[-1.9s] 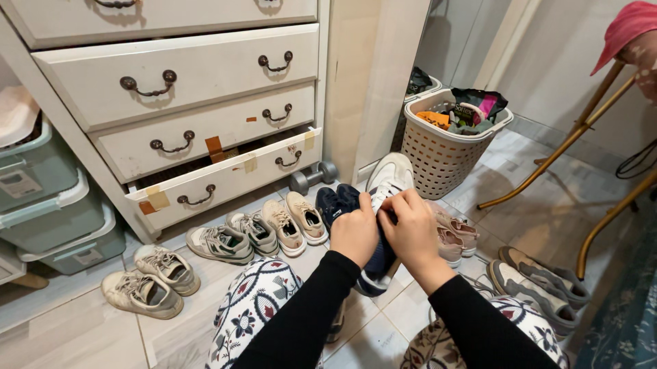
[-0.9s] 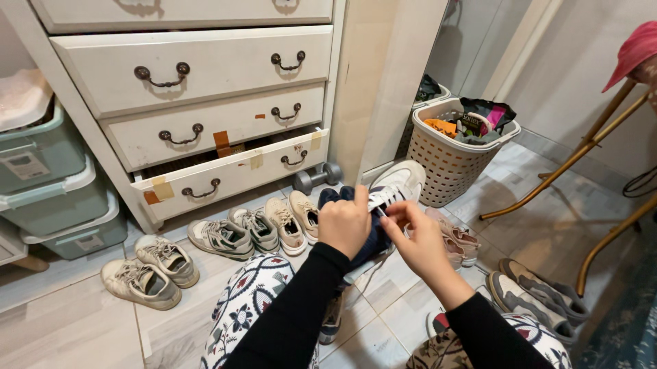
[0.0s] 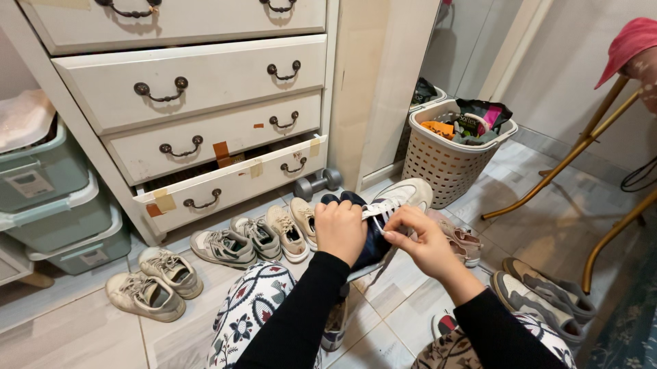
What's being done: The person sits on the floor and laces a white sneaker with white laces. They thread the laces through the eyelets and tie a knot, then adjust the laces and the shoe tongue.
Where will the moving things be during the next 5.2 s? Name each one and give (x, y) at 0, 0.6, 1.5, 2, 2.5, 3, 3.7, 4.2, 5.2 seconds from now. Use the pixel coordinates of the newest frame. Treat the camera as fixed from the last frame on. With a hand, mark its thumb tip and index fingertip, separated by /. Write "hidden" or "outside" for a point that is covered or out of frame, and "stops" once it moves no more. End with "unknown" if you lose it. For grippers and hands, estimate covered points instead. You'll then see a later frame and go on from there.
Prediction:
white shoelace: (383, 213) (385, 217) (383, 213) (388, 214) (384, 217) (378, 229) stops
left hand: (364, 219)/(358, 219) (371, 227)/(365, 233) (366, 221)/(364, 226) (371, 224)/(366, 229) (362, 220)/(357, 225) (359, 220)/(357, 225) (371, 229)/(367, 233) (356, 219)/(353, 222) (368, 228)/(364, 229)
right hand: (386, 237)/(390, 236) (383, 229)/(386, 225) (381, 226)/(380, 223) (383, 227)/(383, 229) (379, 237)/(381, 240) (381, 239)/(374, 240) (381, 233)/(379, 236) (383, 247)/(383, 250) (382, 233)/(382, 240)

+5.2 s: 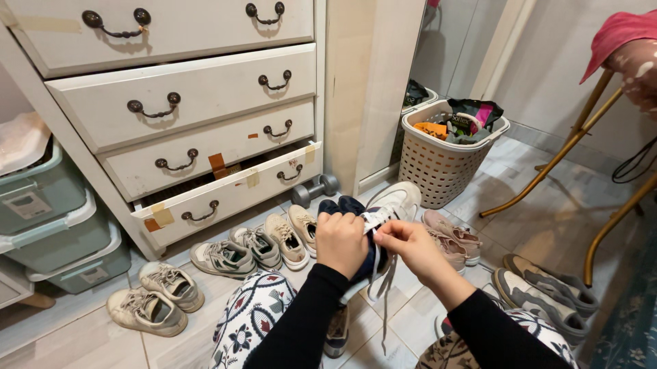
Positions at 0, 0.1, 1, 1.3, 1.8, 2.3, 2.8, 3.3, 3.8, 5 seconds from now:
white sneaker with navy tongue: (375, 232) (372, 232) (375, 233) (377, 234) (372, 235) (361, 218) (370, 219) (370, 216) (373, 212) (382, 264)
white shoelace: (378, 236) (376, 236) (373, 234) (375, 235) (378, 231) (372, 228) (375, 214) (378, 220) (378, 220) (392, 255)
left hand: (363, 233)/(359, 233) (357, 229)/(354, 230) (363, 230)/(359, 235) (363, 233)/(360, 237) (360, 232)/(357, 236) (340, 218)/(337, 223) (352, 218)/(349, 224) (350, 217)/(346, 221) (348, 214)/(344, 217) (368, 241)/(365, 245)
right hand: (377, 237)/(378, 243) (374, 243)/(376, 248) (377, 234)/(373, 234) (376, 236)/(376, 240) (379, 244)/(385, 246) (379, 258)/(384, 260) (384, 232)/(386, 222) (376, 243)/(386, 241) (351, 290)/(358, 285) (397, 227)/(398, 224)

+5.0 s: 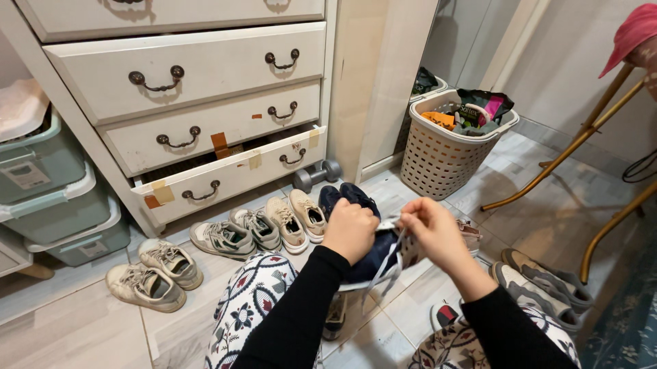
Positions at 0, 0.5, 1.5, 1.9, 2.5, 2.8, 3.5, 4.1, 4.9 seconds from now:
white sneaker with navy tongue: (385, 252) (384, 251) (392, 265) (378, 253) (380, 260) (393, 266) (379, 242) (387, 261) (379, 241)
white shoelace: (396, 244) (394, 235) (397, 250) (388, 229) (393, 235) (401, 242) (385, 227) (401, 234) (386, 227)
left hand: (372, 228)/(369, 233) (366, 222)/(367, 223) (370, 241)/(373, 240) (361, 224)/(361, 223) (364, 235)/(367, 234) (368, 242)/(372, 241) (361, 223)/(361, 226) (370, 238)/(371, 239) (363, 224)/(363, 223)
right hand: (403, 216)/(404, 213) (415, 218)/(402, 200) (401, 220)/(395, 225) (399, 231)/(392, 225) (400, 218)/(395, 221) (428, 198)/(420, 198) (386, 230)/(394, 225) (415, 204)/(413, 210) (386, 236)/(395, 234)

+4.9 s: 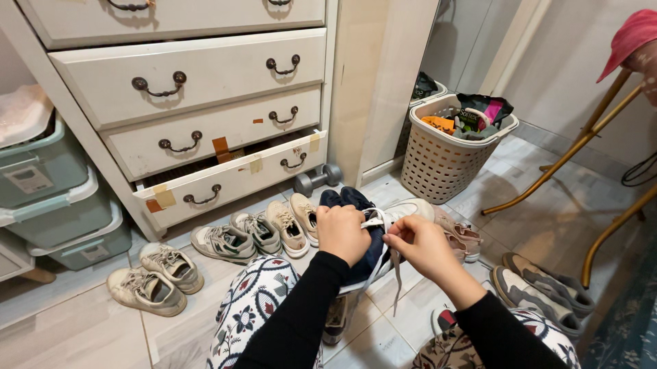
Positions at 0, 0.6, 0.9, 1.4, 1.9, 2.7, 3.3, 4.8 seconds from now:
white sneaker with navy tongue: (379, 244) (392, 266) (392, 266) (384, 258) (382, 247) (392, 261) (395, 267) (384, 213)
white shoelace: (385, 231) (404, 243) (405, 241) (390, 238) (384, 228) (397, 238) (406, 246) (389, 203)
left hand: (362, 227)/(362, 227) (377, 246)/(376, 246) (375, 244)/(375, 244) (366, 236)/(369, 234) (366, 230)/(365, 232) (374, 243)/(373, 243) (375, 241)/(376, 242) (366, 219)/(361, 215)
right hand: (386, 239)/(394, 237) (412, 209)/(412, 212) (412, 203)/(408, 208) (393, 237)/(396, 225) (382, 239)/(391, 234) (407, 220)/(410, 225) (423, 204)/(424, 204) (394, 228)/(401, 220)

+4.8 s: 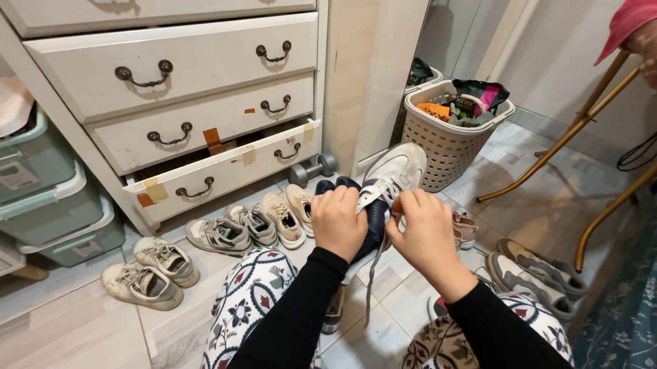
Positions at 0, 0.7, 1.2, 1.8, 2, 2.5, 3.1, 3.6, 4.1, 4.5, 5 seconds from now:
white sneaker with navy tongue: (380, 202) (381, 194) (379, 204) (380, 196) (382, 200) (382, 207) (370, 214) (365, 212) (364, 213) (366, 217) (398, 266)
white shoelace: (385, 193) (379, 189) (370, 205) (380, 192) (383, 194) (393, 193) (374, 196) (376, 195) (372, 199) (372, 204) (433, 235)
left hand: (361, 209)/(356, 205) (353, 204)/(351, 192) (355, 214)/(348, 214) (349, 207)/(346, 207) (355, 207)/(350, 210) (369, 213)/(381, 195) (349, 203)/(346, 208) (348, 198)/(341, 199) (346, 199)/(342, 196) (348, 200)/(347, 200) (394, 241)/(389, 243)
right hand: (390, 218)/(397, 209) (367, 224)/(387, 210) (382, 231)/(375, 220) (395, 217)/(399, 201) (398, 212)/(402, 198) (408, 202)/(411, 196) (387, 206)/(389, 204) (395, 199)/(401, 198) (383, 208)/(385, 203) (382, 227)/(376, 212) (438, 181)/(427, 178)

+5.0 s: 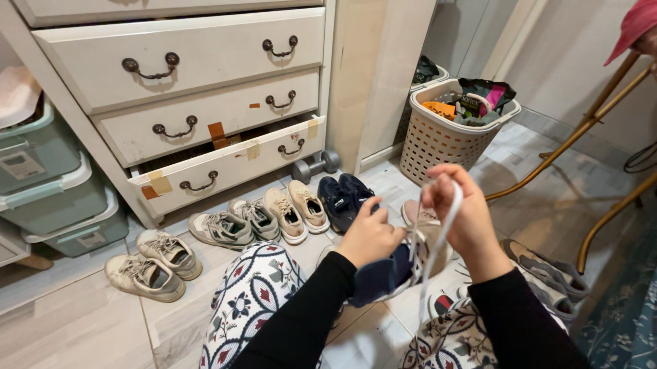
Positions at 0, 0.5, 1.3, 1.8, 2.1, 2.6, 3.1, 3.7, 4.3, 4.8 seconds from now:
white sneaker with navy tongue: (400, 261) (412, 265) (376, 219) (373, 214) (374, 218) (372, 205) (367, 199) (369, 203) (362, 197) (368, 201)
white shoelace: (436, 231) (423, 231) (381, 205) (381, 198) (380, 200) (391, 197) (383, 199) (376, 196) (393, 195) (374, 196)
left hand: (396, 236)/(391, 238) (397, 240)/(401, 236) (361, 210)/(361, 202) (353, 201)/(353, 195) (355, 202)/(354, 198) (351, 194)/(349, 185) (347, 194)/(343, 180) (347, 197)/(347, 184) (341, 192)/(336, 179) (348, 197)/(345, 183)
right hand: (442, 175)/(431, 173) (431, 193)/(441, 176) (391, 229)/(398, 223) (397, 210)/(403, 211) (400, 210)/(402, 205) (440, 185)/(433, 184) (427, 193)/(424, 191) (389, 219)/(395, 216) (460, 180)/(456, 182) (381, 218)/(390, 209)

